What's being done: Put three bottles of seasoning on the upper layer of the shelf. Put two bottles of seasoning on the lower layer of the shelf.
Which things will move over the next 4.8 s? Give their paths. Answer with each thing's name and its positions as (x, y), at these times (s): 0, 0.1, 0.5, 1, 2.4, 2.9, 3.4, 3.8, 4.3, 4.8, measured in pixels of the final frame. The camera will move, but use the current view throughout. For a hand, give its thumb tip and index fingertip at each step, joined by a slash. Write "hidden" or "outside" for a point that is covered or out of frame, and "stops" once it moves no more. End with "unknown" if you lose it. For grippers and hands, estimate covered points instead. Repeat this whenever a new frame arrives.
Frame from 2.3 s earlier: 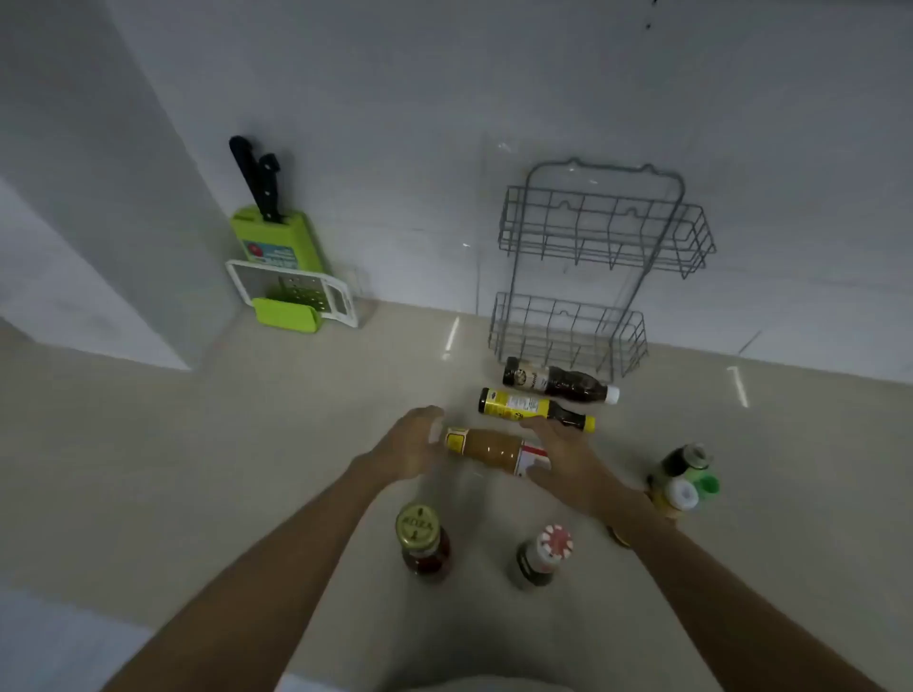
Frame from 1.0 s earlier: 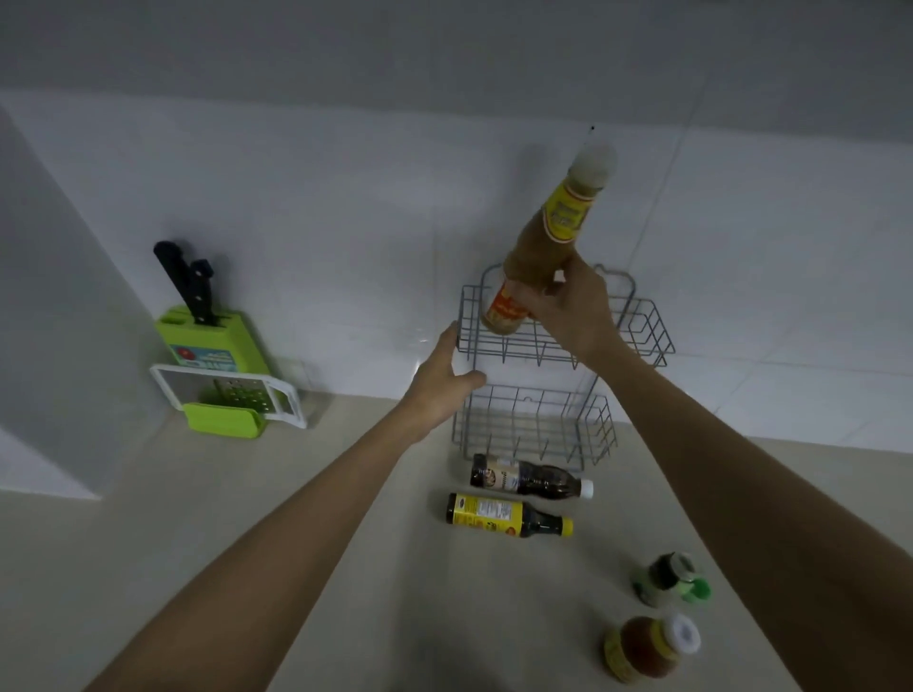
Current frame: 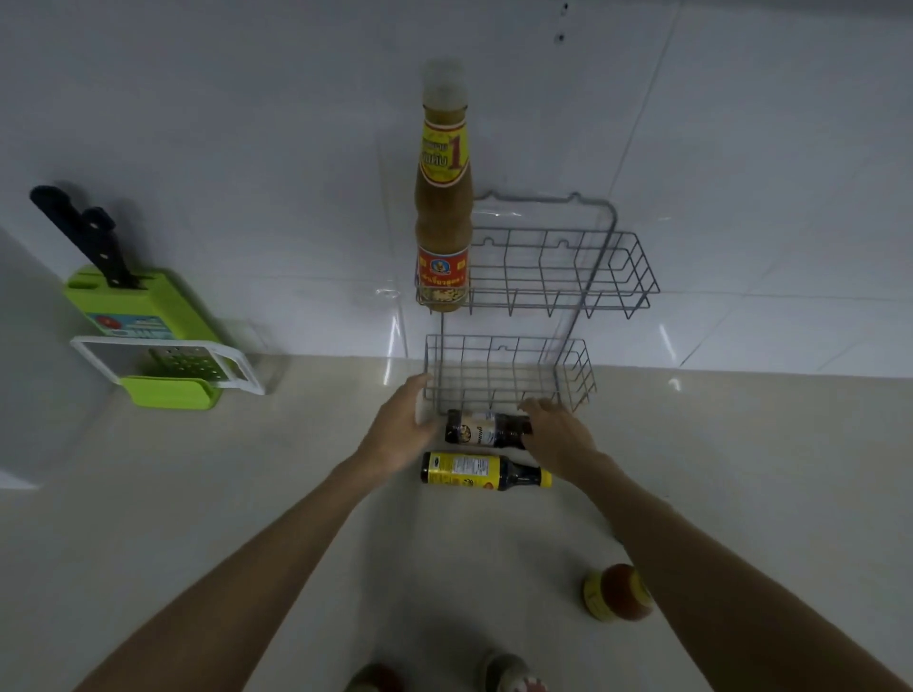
dark sauce bottle with white cap: (502, 429) (501, 429) (501, 420) (554, 299) (502, 227) stops
Maggi bottle with yellow cap and label: (485, 471) (485, 471) (485, 471) (485, 471) (480, 472) (484, 385) (630, 188) (549, 238) stops
left hand: (437, 417)/(429, 370) (447, 434)/(443, 391) (468, 454)/(470, 410) (524, 386)/(507, 309) (415, 438)/(398, 392) (486, 463)/(489, 415) (469, 303)/(403, 236) (490, 312)/(425, 223) (320, 554)/(355, 498) (416, 686)/(413, 677)
right hand: (527, 434)/(524, 405) (524, 446)/(524, 409) (526, 428)/(517, 392) (554, 317)/(572, 261) (498, 499)/(492, 450) (495, 369)/(503, 329) (599, 216)/(639, 171) (547, 261)/(550, 225) (423, 512)/(409, 499) outside/(361, 631)

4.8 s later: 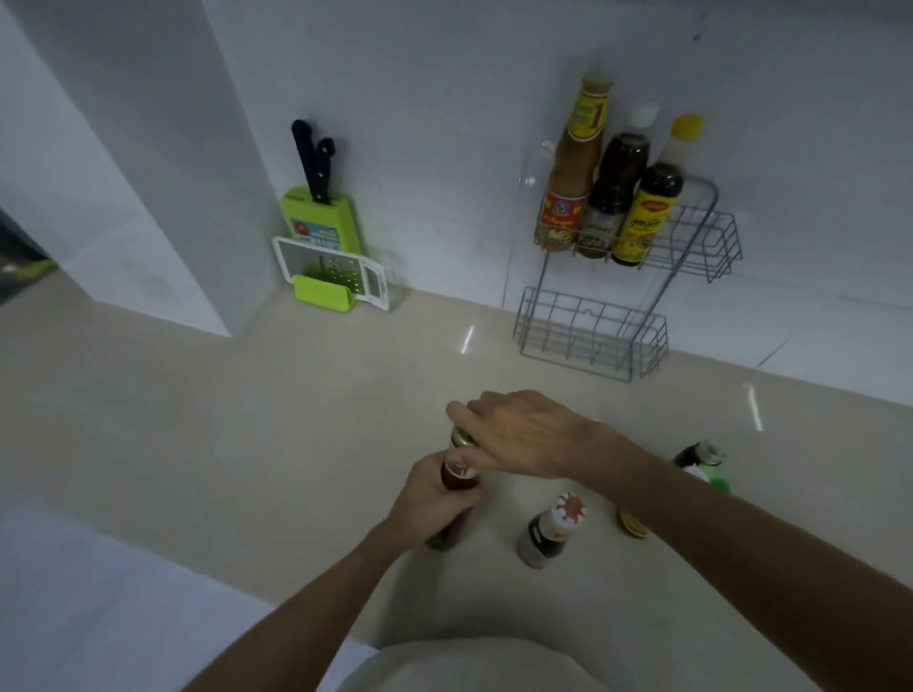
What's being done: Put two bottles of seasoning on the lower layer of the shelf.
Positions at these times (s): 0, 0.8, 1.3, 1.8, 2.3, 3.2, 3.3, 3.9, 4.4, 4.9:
red ketchup bottle with gold cap: (455, 488) (518, 378) (569, 315) (554, 294) (539, 301) stops
dark sauce bottle with red-and-white cap: (549, 531) (549, 531) (549, 531) hidden hidden (542, 541) (536, 523) (516, 442) (589, 347) (593, 307)
left hand: (480, 498)/(480, 488) (547, 397)/(539, 361) (544, 375)/(530, 324) (529, 349)/(520, 320) (532, 353)/(524, 321) (566, 561)/(562, 548) (571, 535)/(565, 522) (557, 454)/(554, 448) (571, 424)/(570, 390) (542, 325)/(519, 270)
right hand: (448, 454)/(462, 420) (540, 305)/(556, 326) (551, 310)/(570, 293) (534, 302)/(551, 285) (525, 294)/(547, 284) (569, 464)/(594, 462) (587, 439)/(611, 437) (589, 411)/(594, 385) (587, 321)/(606, 316) (579, 319)/(590, 298)

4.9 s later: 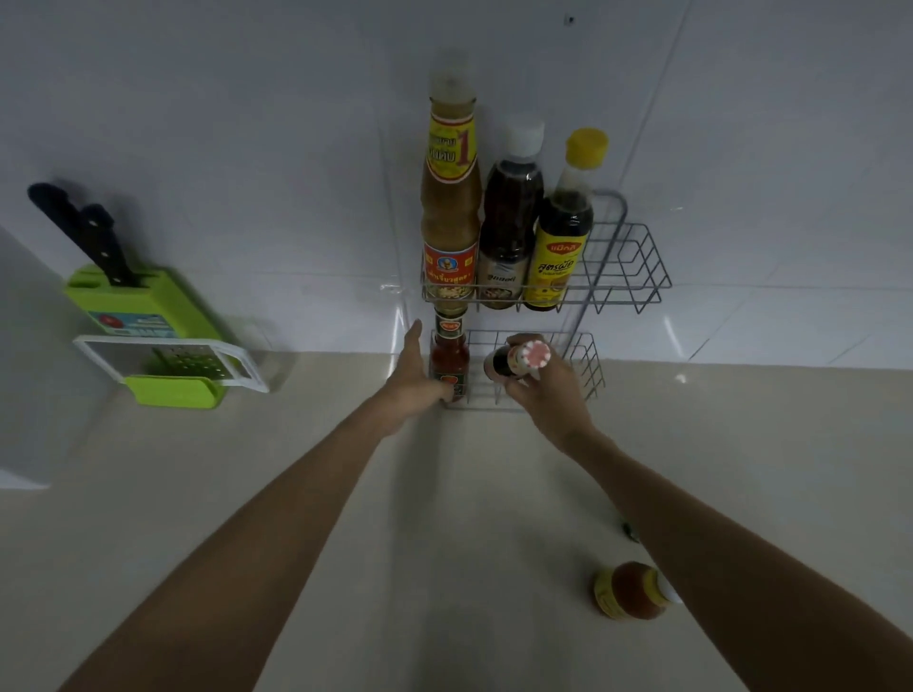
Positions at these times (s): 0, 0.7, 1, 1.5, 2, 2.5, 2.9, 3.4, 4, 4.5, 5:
dark sauce bottle with red-and-white cap: (514, 361) (487, 358) stops
chili sauce bottle with yellow label: (633, 591) (633, 591) (633, 591) (639, 586) (613, 609) (572, 645) (541, 654) (585, 489) (550, 353) (522, 361) (523, 359)
white bottle cap: hidden hidden hidden hidden (677, 538) (692, 585) (680, 509) (665, 417) (578, 344) (532, 323) (534, 323)
left hand: (458, 394)/(417, 324) (459, 399)/(419, 348) (514, 506)/(511, 452) (672, 630)/(661, 571) (658, 627)/(640, 593) (619, 665)/(629, 645) (586, 663)/(593, 644) (608, 590)/(590, 523) (473, 396)/(422, 335) (469, 399)/(443, 345) (600, 526)/(588, 461)
right hand: (501, 380)/(508, 352) (489, 373)/(511, 325) (683, 474)/(657, 451) (667, 624)/(645, 589) (674, 526)/(672, 523) (671, 561)/(674, 555) (620, 545)/(647, 549) (594, 400)/(641, 433) (536, 361)/(557, 342) (506, 368)/(533, 328) (691, 542)/(667, 497)

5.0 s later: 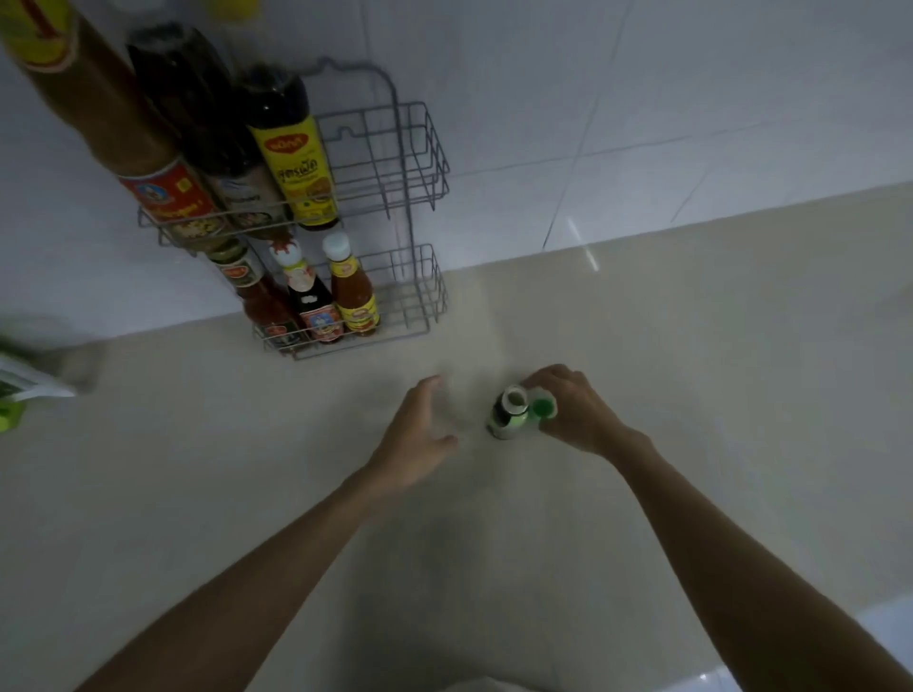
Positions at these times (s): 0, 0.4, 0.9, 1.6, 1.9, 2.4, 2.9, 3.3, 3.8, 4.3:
small dark bottle with green label: (508, 412) (505, 405) (416, 437) (430, 433) (414, 382) (405, 277) (391, 297) stops
green bottle cap: (542, 408) (558, 378) (446, 408) (445, 361) (445, 340) (421, 251) (386, 266) stops
left hand: (457, 437)/(440, 377) (523, 427)/(513, 412) (433, 466)/(440, 439) (442, 462)/(426, 432) (427, 431)/(405, 387) (350, 376)/(298, 321) (325, 329)/(259, 295) (324, 332)/(260, 296) (323, 339)/(258, 297) (322, 342)/(258, 295)
right hand: (547, 426)/(523, 391) (551, 397)/(554, 364) (441, 411)/(439, 391) (436, 385)/(471, 405) (417, 351)/(432, 351) (389, 276)/(420, 258) (369, 296)/(393, 272) (379, 298)/(400, 273) (365, 290)/(401, 276) (365, 289)/(404, 278)

